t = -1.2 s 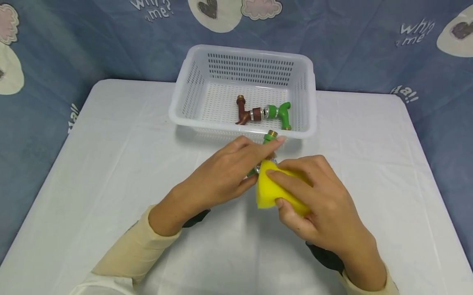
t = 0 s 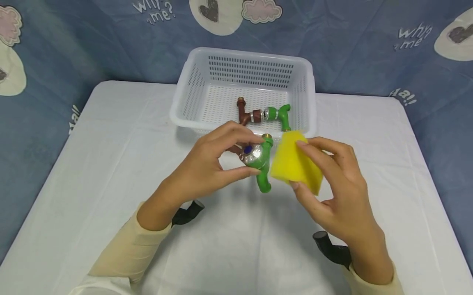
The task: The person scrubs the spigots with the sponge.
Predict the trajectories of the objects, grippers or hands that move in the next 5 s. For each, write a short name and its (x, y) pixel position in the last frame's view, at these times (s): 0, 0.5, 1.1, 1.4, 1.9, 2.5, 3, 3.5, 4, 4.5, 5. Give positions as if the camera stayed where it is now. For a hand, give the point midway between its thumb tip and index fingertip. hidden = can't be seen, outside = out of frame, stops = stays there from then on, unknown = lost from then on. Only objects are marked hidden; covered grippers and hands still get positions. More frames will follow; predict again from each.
green spigot: (260, 160) (260, 162) (265, 173) (260, 173) (256, 164) (248, 150) (243, 166) (241, 158) (237, 156) (239, 156) (246, 150)
yellow sponge: (296, 162) (299, 167) (306, 158) (294, 168) (303, 172) (312, 163) (268, 178) (259, 199) (244, 207) (261, 176) (269, 179)
left hand: (253, 159) (247, 164) (249, 172) (247, 173) (243, 170) (228, 146) (228, 146) (218, 139) (215, 136) (224, 140) (229, 150)
right hand: (287, 164) (287, 167) (294, 157) (284, 168) (290, 172) (300, 164) (259, 183) (250, 199) (242, 205) (258, 179) (263, 180)

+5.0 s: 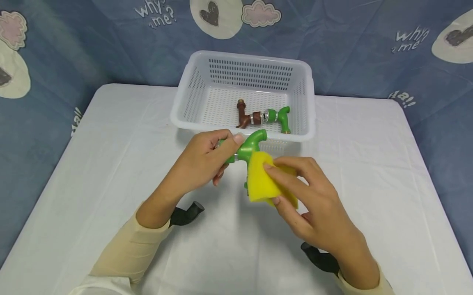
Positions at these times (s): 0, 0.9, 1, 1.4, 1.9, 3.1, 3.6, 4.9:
green spigot: (246, 151) (241, 135) (241, 135) (239, 137) (240, 136) (240, 130) (242, 132) (239, 126)
yellow sponge: (268, 179) (282, 182) (284, 181) (286, 176) (287, 177) (312, 180) (295, 167) (261, 192)
left hand: (229, 151) (221, 136) (224, 138) (221, 144) (222, 143) (223, 138) (224, 138) (222, 134)
right hand: (263, 180) (274, 171) (276, 171) (279, 167) (281, 167) (311, 171) (290, 163) (255, 192)

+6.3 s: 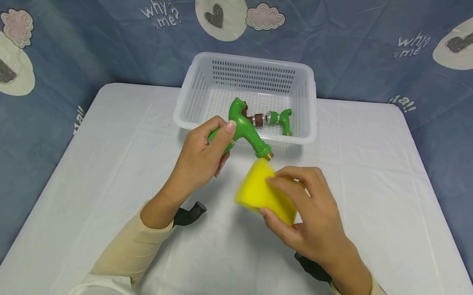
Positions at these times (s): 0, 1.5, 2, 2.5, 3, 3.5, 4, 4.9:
yellow sponge: (265, 193) (292, 172) (276, 190) (303, 176) (304, 164) (299, 170) (304, 166) (263, 205)
right hand: (260, 193) (281, 165) (269, 182) (299, 175) (299, 158) (291, 168) (297, 163) (261, 200)

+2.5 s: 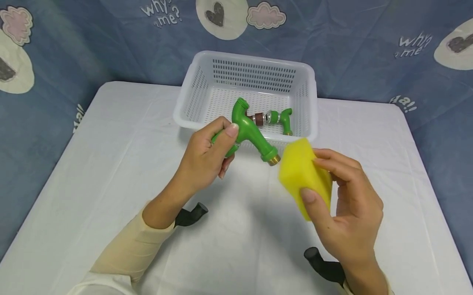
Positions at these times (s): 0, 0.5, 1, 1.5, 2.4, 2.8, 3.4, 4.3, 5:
yellow sponge: (305, 176) (305, 164) (300, 169) (305, 165) (264, 204) (296, 175) (295, 179) (301, 173) (281, 191)
right hand: (300, 175) (300, 158) (292, 168) (298, 162) (262, 199) (289, 174) (287, 180) (294, 173) (278, 190)

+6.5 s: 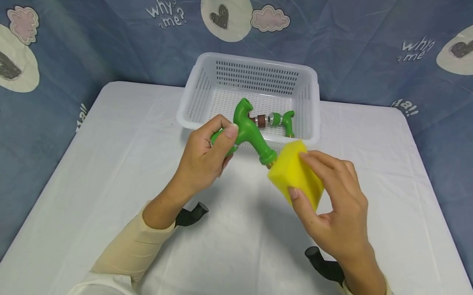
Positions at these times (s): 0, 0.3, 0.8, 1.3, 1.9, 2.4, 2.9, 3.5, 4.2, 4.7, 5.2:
yellow sponge: (296, 175) (298, 174) (283, 187) (298, 179) (296, 177) (283, 191) (296, 181) (297, 175) (286, 186) (271, 199) (279, 209)
right hand: (291, 171) (292, 170) (279, 184) (293, 175) (290, 174) (279, 187) (291, 179) (290, 167) (274, 177) (261, 187) (275, 194)

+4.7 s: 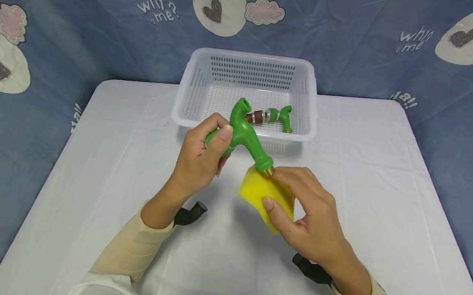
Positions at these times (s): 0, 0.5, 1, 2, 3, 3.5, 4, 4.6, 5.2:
green spigot: (242, 134) (239, 132) (238, 134) (239, 125) (257, 156) (228, 102) (229, 104) (223, 114) (221, 114)
yellow sponge: (266, 197) (274, 207) (290, 184) (281, 165) (289, 175) (315, 163) (319, 159) (318, 158) (317, 177)
left hand: (224, 137) (220, 136) (220, 136) (223, 130) (241, 152) (209, 99) (217, 99) (211, 109) (204, 99)
right hand: (257, 185) (270, 192) (291, 173) (283, 167) (282, 172) (308, 156) (315, 151) (314, 150) (311, 171)

